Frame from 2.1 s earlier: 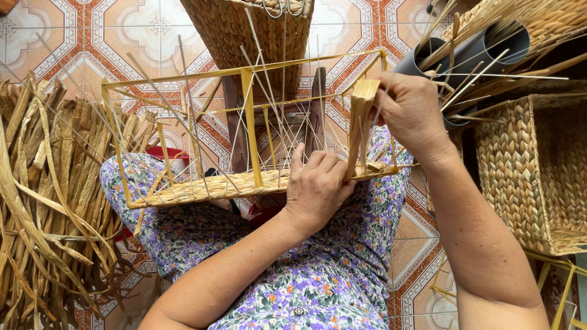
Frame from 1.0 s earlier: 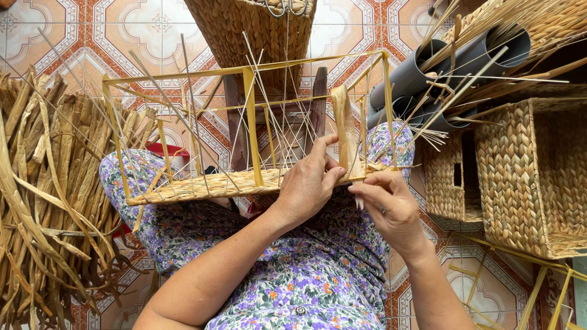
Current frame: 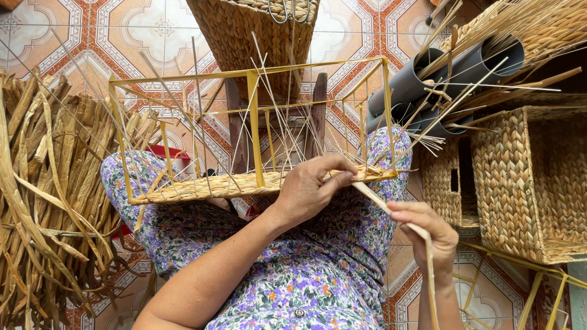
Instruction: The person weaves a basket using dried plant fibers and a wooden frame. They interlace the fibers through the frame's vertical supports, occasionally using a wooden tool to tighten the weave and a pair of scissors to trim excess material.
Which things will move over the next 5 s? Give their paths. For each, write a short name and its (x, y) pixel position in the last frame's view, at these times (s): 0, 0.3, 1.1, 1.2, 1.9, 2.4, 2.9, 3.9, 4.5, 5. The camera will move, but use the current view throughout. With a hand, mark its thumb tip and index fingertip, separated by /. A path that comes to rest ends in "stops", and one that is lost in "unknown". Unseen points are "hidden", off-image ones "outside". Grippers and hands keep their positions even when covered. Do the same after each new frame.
dried fiber weaving strip: (420, 231) (406, 236) (329, 122) (329, 91) (376, 117) (368, 110) (364, 128) (372, 239) (354, 188) (353, 181)
left hand: (350, 175)/(353, 171) (349, 183)/(350, 174) (355, 158)/(349, 163) (355, 161)/(350, 162) (357, 180)/(346, 166) (353, 179)/(349, 161) (354, 176)/(348, 172) (359, 174)/(343, 175) (353, 175)/(348, 176) (351, 142)/(342, 152)
right hand: (397, 224)/(396, 215) (380, 218)/(375, 203) (358, 152)/(341, 144) (350, 135)/(342, 126) (385, 96)/(374, 97) (379, 83)/(373, 81) (406, 123)/(402, 113) (363, 206)/(356, 211) (405, 180)/(388, 176) (379, 158)/(370, 140)

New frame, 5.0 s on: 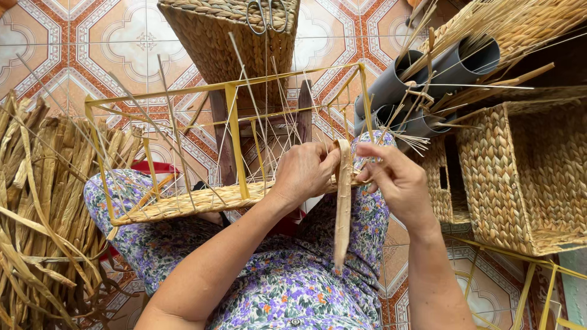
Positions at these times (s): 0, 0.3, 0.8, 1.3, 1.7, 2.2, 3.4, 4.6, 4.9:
dried fiber weaving strip: (344, 188) (317, 194) (368, 124) (371, 84) (389, 88) (375, 120) (359, 126) (418, 252) (373, 237)
left hand: (341, 149)/(333, 159) (334, 149)/(329, 157) (335, 151)/(321, 126) (351, 190)/(344, 150) (356, 188)/(351, 171) (357, 190)/(354, 169) (354, 184)/(346, 163) (348, 175)/(341, 160) (350, 176)/(342, 160)
right hand: (369, 165)/(360, 147) (340, 158)/(329, 140) (360, 127)/(351, 116) (370, 71)/(371, 52) (389, 67)/(386, 49) (380, 100)/(371, 113) (363, 112)/(354, 124) (498, 317)/(481, 318) (376, 205)/(361, 203)

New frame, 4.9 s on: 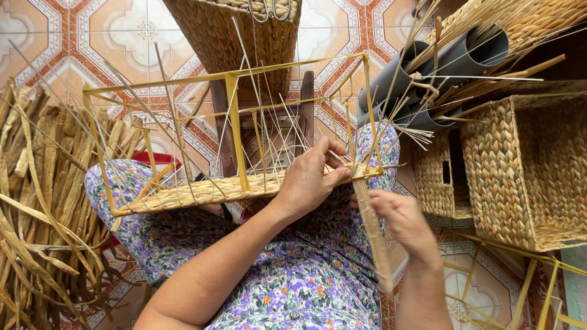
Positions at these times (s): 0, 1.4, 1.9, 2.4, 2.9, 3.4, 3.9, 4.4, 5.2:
dried fiber weaving strip: (372, 231) (344, 95) (343, 93) (369, 123) (375, 117) (361, 118) (355, 127) (362, 131) (421, 237)
left hand: (348, 170)/(339, 153) (349, 167)/(342, 161) (348, 149)/(342, 152) (355, 177)/(352, 160) (355, 179)/(350, 163) (351, 181)/(348, 151) (352, 176)/(350, 163) (352, 168)/(351, 143) (355, 168)/(343, 168)
right hand: (375, 198)/(361, 196) (373, 166)/(358, 152) (360, 143)/(340, 126) (358, 104)/(355, 97) (385, 98)/(374, 97) (360, 98)/(359, 106) (365, 129)/(360, 125) (356, 181)/(348, 189) (413, 208)/(403, 222)

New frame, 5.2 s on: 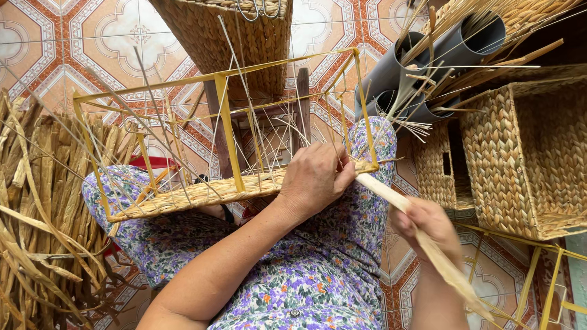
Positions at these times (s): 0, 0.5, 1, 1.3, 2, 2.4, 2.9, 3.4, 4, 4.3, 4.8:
dried fiber weaving strip: (422, 237) (330, 199) (358, 90) (371, 85) (374, 127) (371, 122) (365, 128) (361, 135) (351, 138) (349, 139) (383, 201)
left hand: (354, 168)/(342, 168) (357, 178)/(356, 167) (357, 151)/(355, 162) (342, 157)/(333, 137) (357, 178)/(351, 161) (362, 176)/(352, 162) (361, 175)/(351, 162) (356, 173)/(349, 154) (355, 176)/(355, 162) (354, 171)/(349, 163) (352, 159)/(344, 161)
right hand: (414, 207)/(403, 221) (388, 173)/(380, 160) (367, 147)/(350, 134) (359, 105)/(351, 95) (375, 113)/(366, 113) (369, 115)/(365, 109) (357, 122)/(357, 117) (356, 127)/(355, 121) (372, 176)/(378, 170) (369, 178)/(373, 179) (404, 231)/(401, 235)

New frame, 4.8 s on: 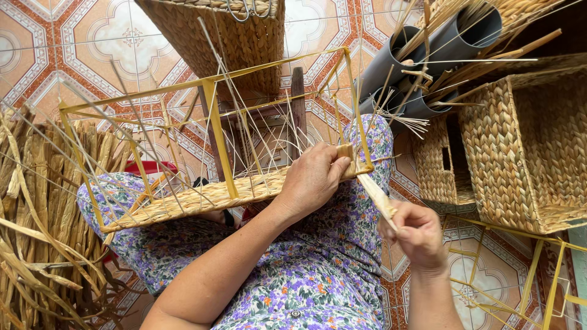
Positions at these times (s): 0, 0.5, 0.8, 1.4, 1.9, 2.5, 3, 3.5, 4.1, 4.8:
dried fiber weaving strip: (379, 199) (405, 202) (416, 219) (378, 90) (382, 173) (375, 152) (363, 152) (361, 153) (352, 142) (401, 199)
left hand: (346, 158)/(339, 159) (351, 159)/(340, 158) (355, 161)/(356, 158) (362, 163)/(361, 161) (352, 174)/(345, 161) (353, 172)/(343, 155) (353, 173)/(344, 151) (352, 176)/(345, 156) (355, 165)/(341, 168) (358, 163)/(342, 167)
right hand: (401, 228)/(398, 233) (414, 208)/(401, 212) (443, 238)/(432, 247) (410, 118)/(387, 105) (363, 171)/(373, 156) (360, 153)/(354, 140) (366, 161)/(364, 158) (363, 161)/(367, 170) (361, 177)/(367, 173) (452, 207)/(440, 218)

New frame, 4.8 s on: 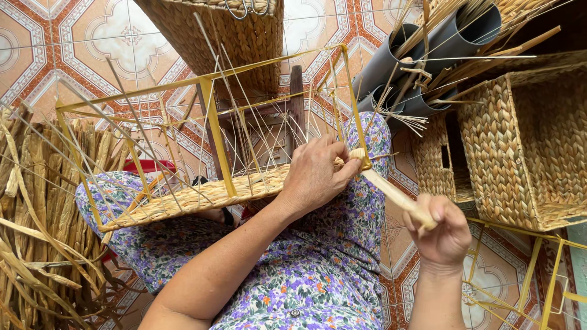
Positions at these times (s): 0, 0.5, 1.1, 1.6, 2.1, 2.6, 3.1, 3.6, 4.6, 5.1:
partly woven basket with yellow frame: (218, 146) (225, 144) (218, 146) (220, 149) (222, 145) (225, 141) (214, 122) (214, 118) (201, 129) (215, 123)
dried fiber weaving strip: (402, 200) (431, 194) (358, 145) (364, 118) (425, 175) (402, 147) (368, 99) (365, 90) (373, 96) hidden
left hand: (359, 163)/(343, 166) (358, 158)/(351, 164) (364, 168)/(361, 157) (362, 186)/(365, 156) (360, 174)/(359, 163) (307, 192)/(302, 167) (289, 128)/(283, 113) (300, 109)/(289, 102) (183, 144)/(162, 134) (211, 157)/(195, 134)
right hand: (452, 208)/(440, 219) (458, 193)/(428, 198) (396, 142)/(391, 140) (378, 143)/(375, 122) (424, 178)/(425, 173) (366, 182)/(382, 156) (354, 110)/(358, 103) (353, 94)/(352, 82) (351, 131)/(358, 121) (254, 138)/(246, 116)

